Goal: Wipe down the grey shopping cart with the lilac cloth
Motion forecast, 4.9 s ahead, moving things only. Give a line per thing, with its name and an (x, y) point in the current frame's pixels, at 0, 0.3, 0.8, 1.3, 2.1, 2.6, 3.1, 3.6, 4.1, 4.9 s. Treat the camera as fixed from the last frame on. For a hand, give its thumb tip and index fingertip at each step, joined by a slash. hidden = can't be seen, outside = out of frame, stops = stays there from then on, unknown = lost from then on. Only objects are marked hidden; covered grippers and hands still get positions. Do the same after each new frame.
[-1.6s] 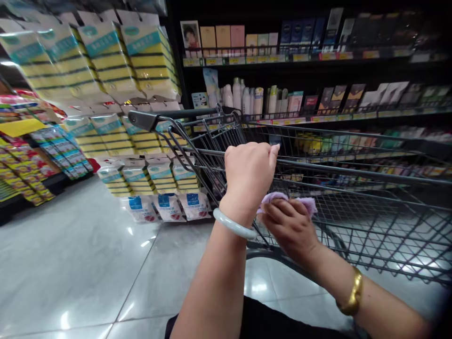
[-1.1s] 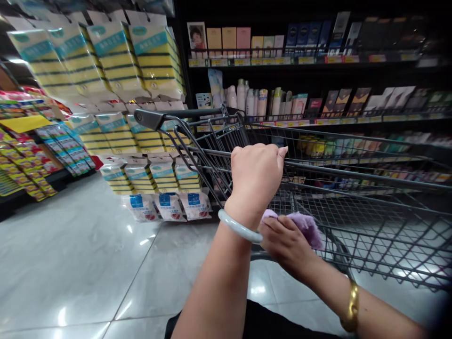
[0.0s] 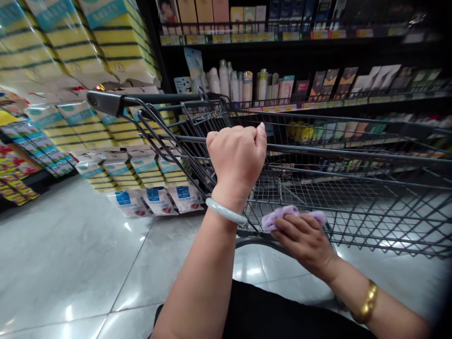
grey shopping cart: (307, 176) (311, 174) (312, 175) (319, 175) (319, 174) (321, 172) (323, 173) (334, 173) (341, 174) (352, 171)
lilac cloth: (290, 217) (294, 222) (310, 217) (318, 211) (311, 207) (328, 200) (323, 199) (352, 153) (361, 142) (369, 142)
left hand: (264, 126)/(255, 147) (267, 124)/(257, 147) (272, 124)/(262, 146) (275, 123)/(265, 146) (282, 124)/(269, 146) (279, 123)/(269, 147) (282, 123)/(269, 146) (284, 123)/(269, 146) (287, 124)/(270, 147) (325, 128)/(310, 138)
right hand: (281, 234)/(272, 233) (286, 234)/(279, 235) (304, 228)/(293, 225) (305, 224)/(296, 220) (301, 218)/(293, 214) (319, 210)/(311, 205) (315, 206)/(308, 200) (342, 165)/(336, 161) (351, 155)/(346, 143) (362, 151)/(362, 138)

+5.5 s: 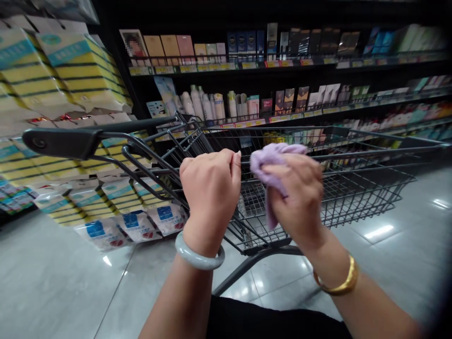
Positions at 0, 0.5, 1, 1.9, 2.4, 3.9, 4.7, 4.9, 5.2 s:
lilac cloth: (273, 164) (268, 178) (262, 182) (265, 210) (269, 218) (259, 196) (276, 173) (265, 184) (277, 161)
left hand: (239, 155)/(233, 170) (240, 160)/(239, 170) (248, 157)/(242, 169) stops
right hand: (271, 180)/(265, 169) (267, 190)/(259, 181) (261, 195)/(256, 189) (262, 225)/(255, 223) (267, 230)/(259, 228) (251, 208)/(243, 204) (274, 187)/(268, 179) (265, 190)/(258, 187) (274, 179)/(270, 161)

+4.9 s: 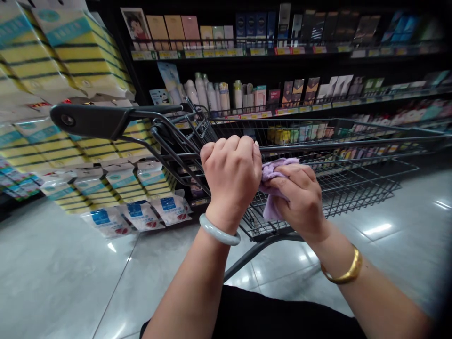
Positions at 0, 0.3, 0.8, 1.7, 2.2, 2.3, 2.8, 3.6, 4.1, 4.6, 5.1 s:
grey shopping cart: (286, 174) (287, 172) (288, 174) (289, 172) (287, 174) (282, 174) (279, 173) (284, 176) (279, 166) (288, 162) (273, 155)
lilac cloth: (275, 175) (291, 151) (284, 152) (296, 143) (284, 145) (285, 148) (296, 148) (280, 156) (279, 147) (251, 157) (215, 162)
left hand: (257, 144)/(251, 156) (258, 145)/(251, 157) (259, 145)/(252, 158) (259, 144)/(254, 158) (260, 145)/(256, 156) (259, 145)/(256, 155) (260, 146)/(257, 156) (258, 146)/(256, 157) (252, 145)/(254, 143) (200, 131)/(209, 134) (152, 94)/(151, 127)
right hand: (275, 182)/(268, 178) (285, 170)/(285, 150) (289, 166)/(278, 150) (294, 163)/(286, 141) (285, 170)/(273, 148) (287, 171)/(275, 148) (295, 168)/(285, 145) (280, 176)/(274, 156) (277, 162)/(272, 145) (252, 159)/(243, 141) (215, 161)/(208, 144)

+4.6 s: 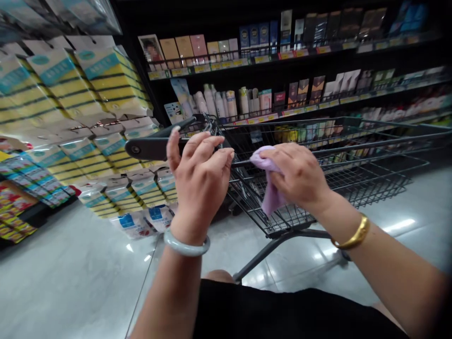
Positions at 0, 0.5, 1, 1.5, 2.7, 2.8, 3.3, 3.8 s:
grey shopping cart: (300, 171) (288, 169) (298, 171) (303, 186) (300, 182) (303, 181) (310, 182) (307, 178)
lilac cloth: (267, 168) (237, 174) (235, 167) (266, 193) (280, 228) (279, 223) (284, 227) (262, 196)
left hand: (229, 154)/(235, 154) (191, 128)/(187, 151) (213, 136)/(205, 157) (233, 137)/(220, 153) (232, 141)/(215, 150) (233, 139)/(215, 151) (237, 135)/(217, 157) (235, 137)/(223, 159)
right hand: (269, 169)/(259, 155) (237, 173)/(230, 159) (233, 187)/(225, 169) (264, 206)/(257, 196) (285, 231)/(279, 225) (283, 227)/(278, 220) (287, 227)/(283, 221) (263, 211)/(259, 203)

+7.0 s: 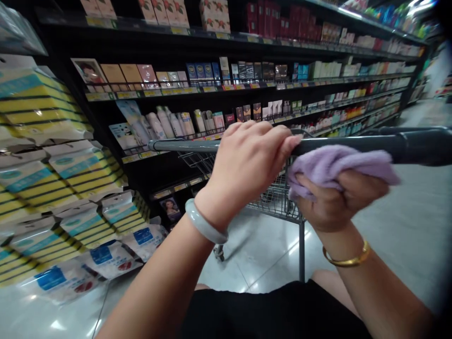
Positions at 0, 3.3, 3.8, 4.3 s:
grey shopping cart: (275, 179) (255, 178) (243, 182) (253, 178)
left hand: (306, 143)/(289, 147) (224, 143)/(228, 147) (233, 146)/(235, 146) (237, 147)/(239, 145)

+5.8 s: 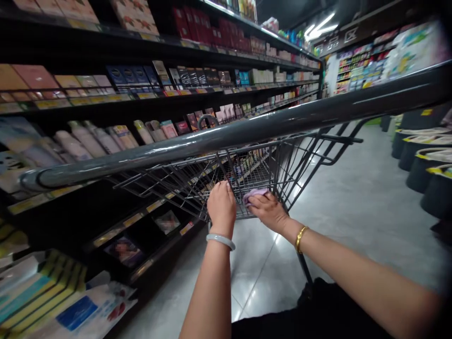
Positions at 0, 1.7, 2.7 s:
lilac cloth: (254, 196) hidden (249, 187)
left hand: (228, 185)/(231, 184) (230, 188)/(234, 192) (231, 185)/(234, 192)

